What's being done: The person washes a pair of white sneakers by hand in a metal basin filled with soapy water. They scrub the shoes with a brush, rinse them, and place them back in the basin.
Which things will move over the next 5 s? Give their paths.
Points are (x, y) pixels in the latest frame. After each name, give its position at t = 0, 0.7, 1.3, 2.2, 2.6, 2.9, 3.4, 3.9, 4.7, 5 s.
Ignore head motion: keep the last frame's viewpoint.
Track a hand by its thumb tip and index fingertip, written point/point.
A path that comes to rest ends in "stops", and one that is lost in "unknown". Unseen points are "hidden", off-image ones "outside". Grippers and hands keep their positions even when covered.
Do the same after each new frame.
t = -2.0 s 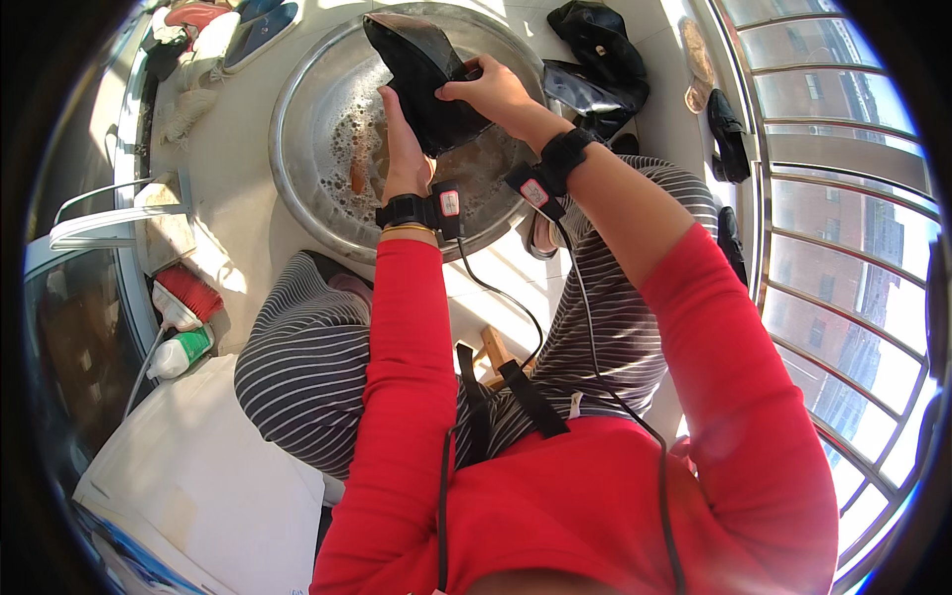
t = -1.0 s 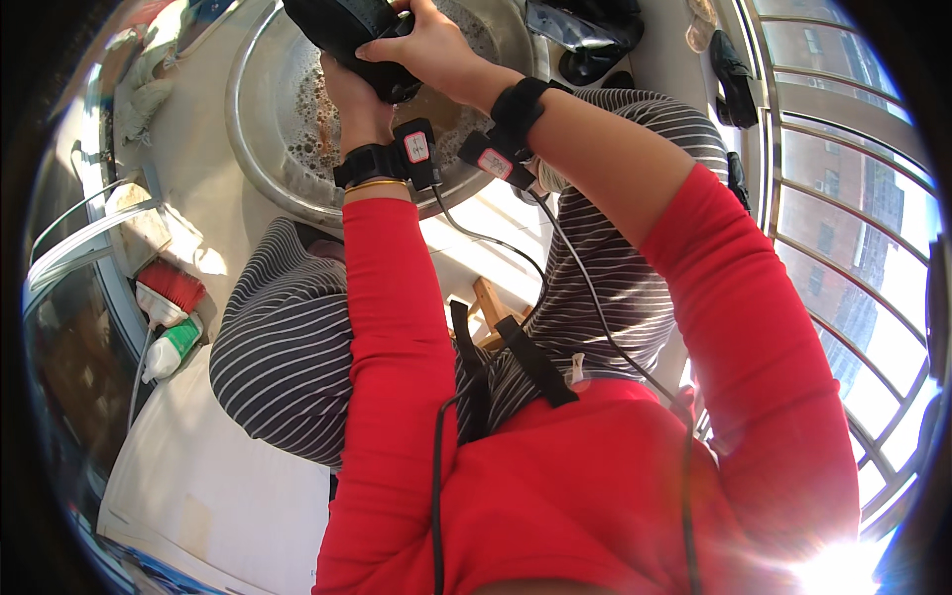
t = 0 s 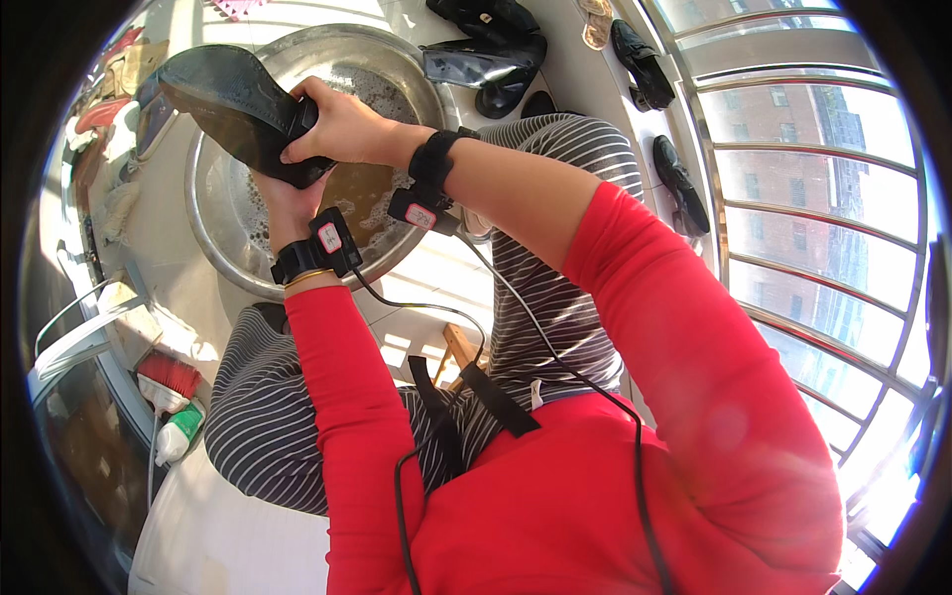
black leather boot: (245, 113) (263, 109) (287, 144) (306, 132) (324, 121) (298, 127) (278, 129) (353, 13) (629, 149) (611, 194)
left hand: (254, 134)/(291, 111) (247, 129)/(281, 104) (278, 133)/(292, 121) (271, 141)/(310, 120) (283, 138)/(308, 130) (265, 116)/(274, 105) (269, 105)/(232, 113) (219, 82)/(226, 74) (242, 119)/(256, 113) (204, 110)/(232, 83)
right hand: (283, 162)/(293, 105) (289, 153)/(305, 104) (310, 170)/(323, 132) (322, 141)/(333, 114) (341, 98)/(337, 110) (338, 102)/(332, 123) (274, 209)/(284, 88) outside (649, 149)/(648, 134) (613, 212)/(617, 199)

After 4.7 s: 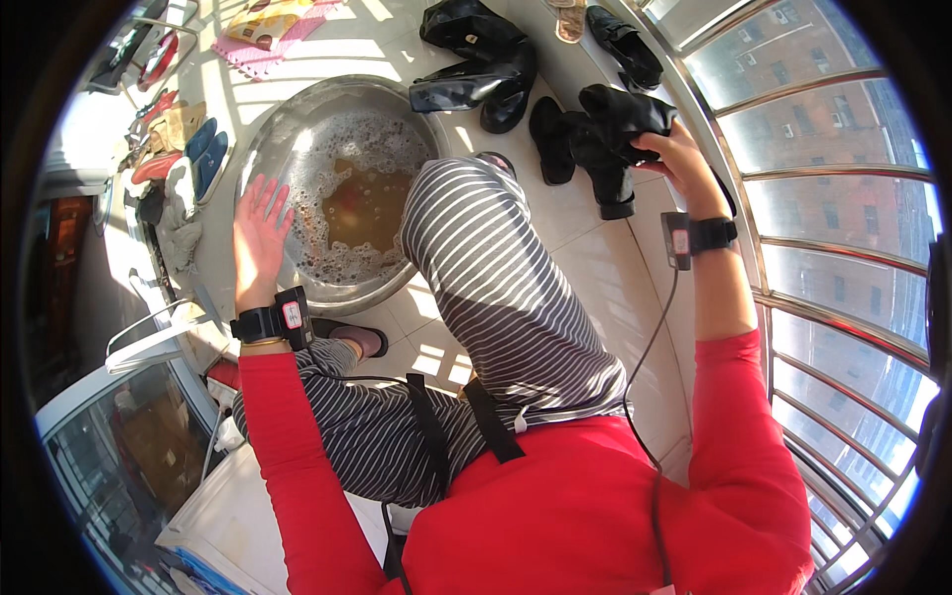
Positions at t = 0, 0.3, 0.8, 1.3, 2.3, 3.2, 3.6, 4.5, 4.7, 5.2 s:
black leather boot: (614, 141) (629, 193) hidden hidden hidden hidden hidden hidden hidden hidden
pair of blue slip-on shoes: (207, 153) (207, 153) (207, 153) (207, 153) (207, 153) (207, 153) (209, 151) (217, 141) (197, 150) (325, 187)
left hand: (245, 189)/(262, 177) (202, 199)/(226, 168) (178, 242)/(228, 149) (307, 184)/(296, 179) (248, 222)/(228, 210) (207, 201)/(207, 195) (207, 175)/(201, 168) (211, 153)/(211, 152) (185, 159)/(198, 152) (316, 184)/(331, 189)
right hand: (633, 136)/(636, 120) (631, 212)/(638, 198) (635, 237)/(632, 227) (589, 68)/(584, 59) (358, 66)/(330, 59) (340, 166)/(336, 160) (377, 188)/(380, 175) (383, 187)/(385, 179) (372, 184)/(374, 177) (363, 121)/(369, 121)

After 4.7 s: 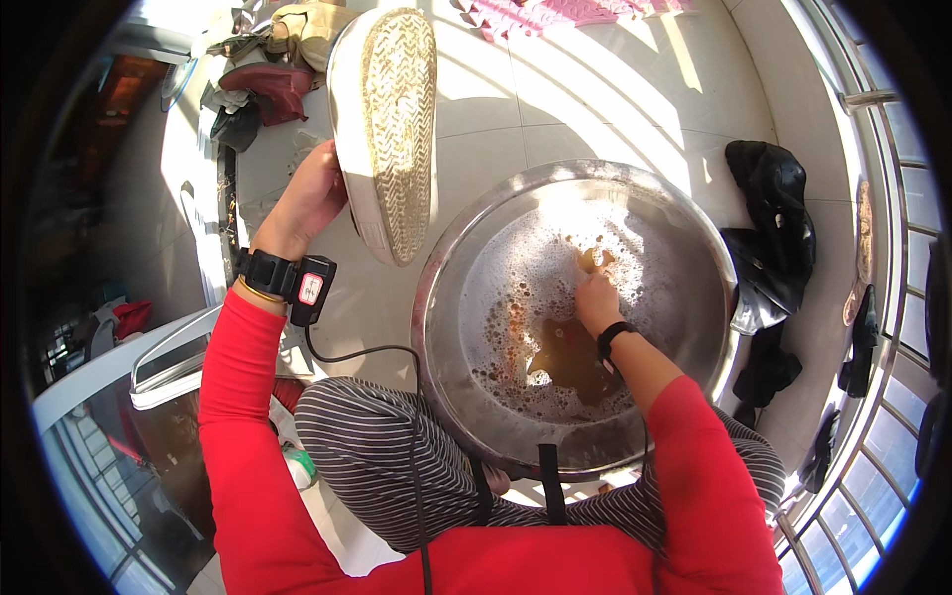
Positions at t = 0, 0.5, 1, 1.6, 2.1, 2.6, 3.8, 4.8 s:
pair of blue slip-on shoes: (382, 134) (571, 319) (588, 329) (604, 370) stops
white lace-up sneaker: (276, 225) (276, 225) (276, 225) (276, 225) (276, 225) (293, 238) hidden (597, 524)
white lace-up sneaker: (292, 143) (292, 143) (292, 143) (292, 143) (292, 143) (292, 143) hidden (572, 468)
left hand: (348, 136)/(377, 131) (560, 305)/(570, 317) (593, 348)/(585, 327) (466, 272)/(458, 274) (273, 227)/(256, 244) (295, 198)/(283, 181) unknown
right hand: (584, 290)/(585, 278) (647, 250)/(640, 239) (618, 264)/(611, 225) (580, 292)/(578, 239) (559, 312)/(570, 271) (560, 314)/(571, 269) (546, 285)/(543, 259) (661, 465)/(678, 374)

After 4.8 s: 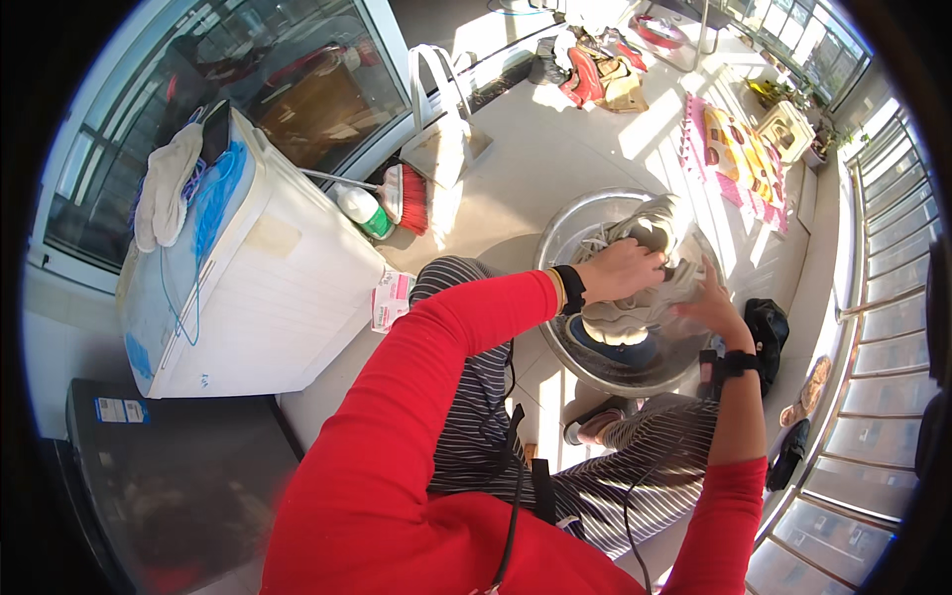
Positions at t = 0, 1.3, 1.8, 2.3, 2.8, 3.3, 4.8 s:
white lace-up sneaker: (628, 309) (603, 318) stops
white lace-up sneaker: (654, 238) (705, 256) (687, 264) (676, 254) (660, 262) (658, 261) (669, 304)
left hand: (644, 281)/(646, 279) (669, 236)/(678, 236) (675, 277)/(683, 271) (663, 262)/(671, 263) (501, 119)/(484, 93) (228, 122)/(209, 129) (655, 311)/(681, 309)
right hand: (672, 312)/(700, 260) (707, 296)/(739, 258) (689, 298)/(710, 256) (682, 287)/(700, 245) (686, 292)/(701, 247) (687, 296)/(701, 248) (678, 336)/(705, 296)

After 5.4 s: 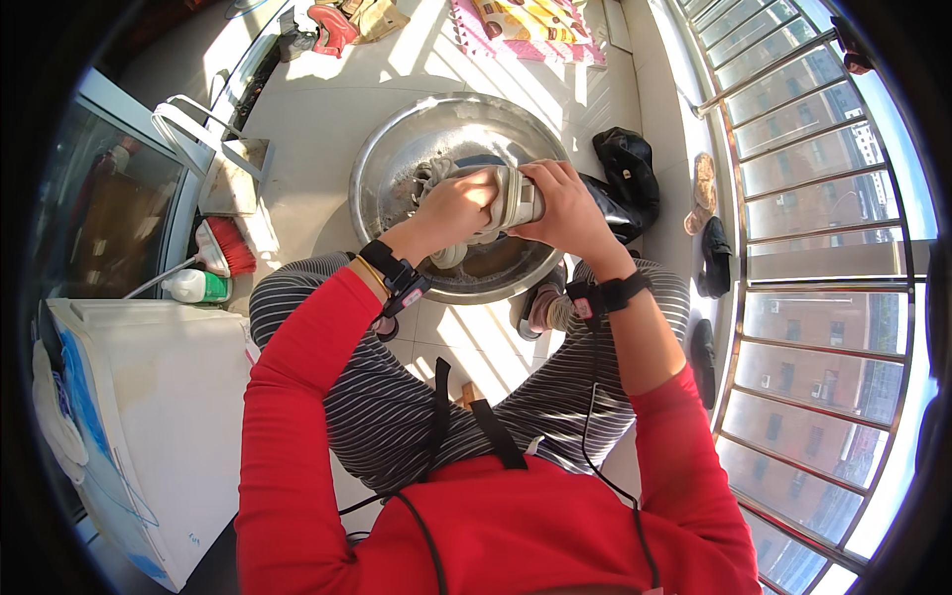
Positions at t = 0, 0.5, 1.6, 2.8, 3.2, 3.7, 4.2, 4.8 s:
white lace-up sneaker: (498, 202) (526, 178) (567, 181) (536, 195) (541, 187) (565, 183) (564, 174) (588, 147)
left hand: (495, 211)/(502, 196) (502, 159)/(511, 149) (513, 199)/(530, 181) (509, 189)/(510, 152) (508, 180)/(515, 148) (504, 203)/(520, 158) (518, 183)/(528, 123) (502, 147)/(483, 154)
right hand: (518, 228)/(520, 173) (544, 173)/(562, 116) (630, 158)/(588, 120) (572, 166)/(547, 143) (582, 164)/(559, 133) (614, 177)/(592, 131) (656, 145)/(624, 116) (679, 144)/(648, 116)

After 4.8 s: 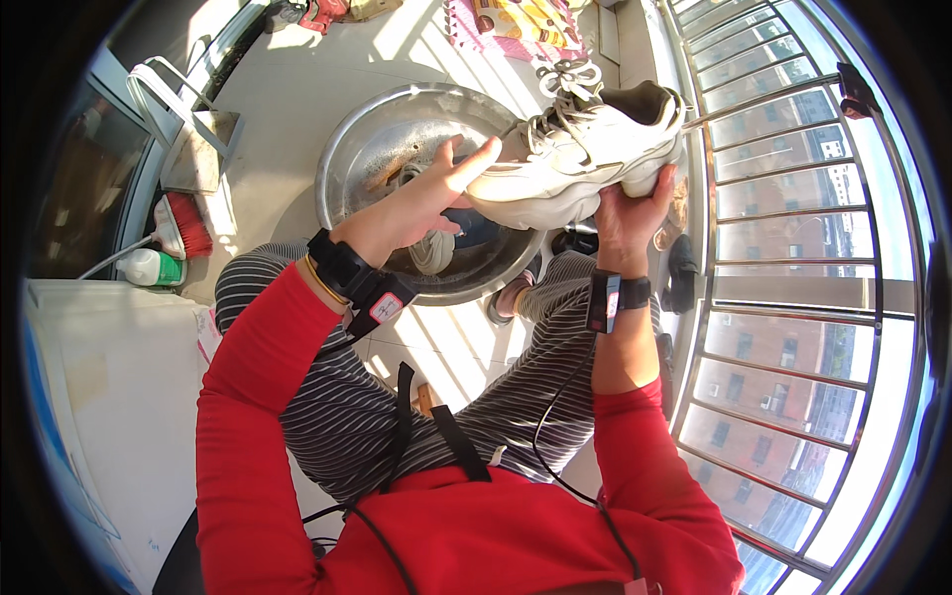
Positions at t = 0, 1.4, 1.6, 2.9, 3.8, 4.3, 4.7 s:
white lace-up sneaker: (577, 156) (500, 154) (498, 133) (499, 203) (508, 211) (510, 199) (498, 203)
left hand: (492, 147)/(466, 151) (495, 147)/(502, 100) (526, 214)/(547, 173) (501, 154)/(507, 142) (516, 181)/(487, 172) (367, 42)/(362, 59) (505, 205)/(498, 180)
right hand: (672, 166)/(642, 133) (527, 181)/(533, 150) (529, 175)/(539, 146) (539, 205)/(523, 181) (537, 206)/(522, 183) (557, 203)/(546, 189) (529, 199)/(523, 168)

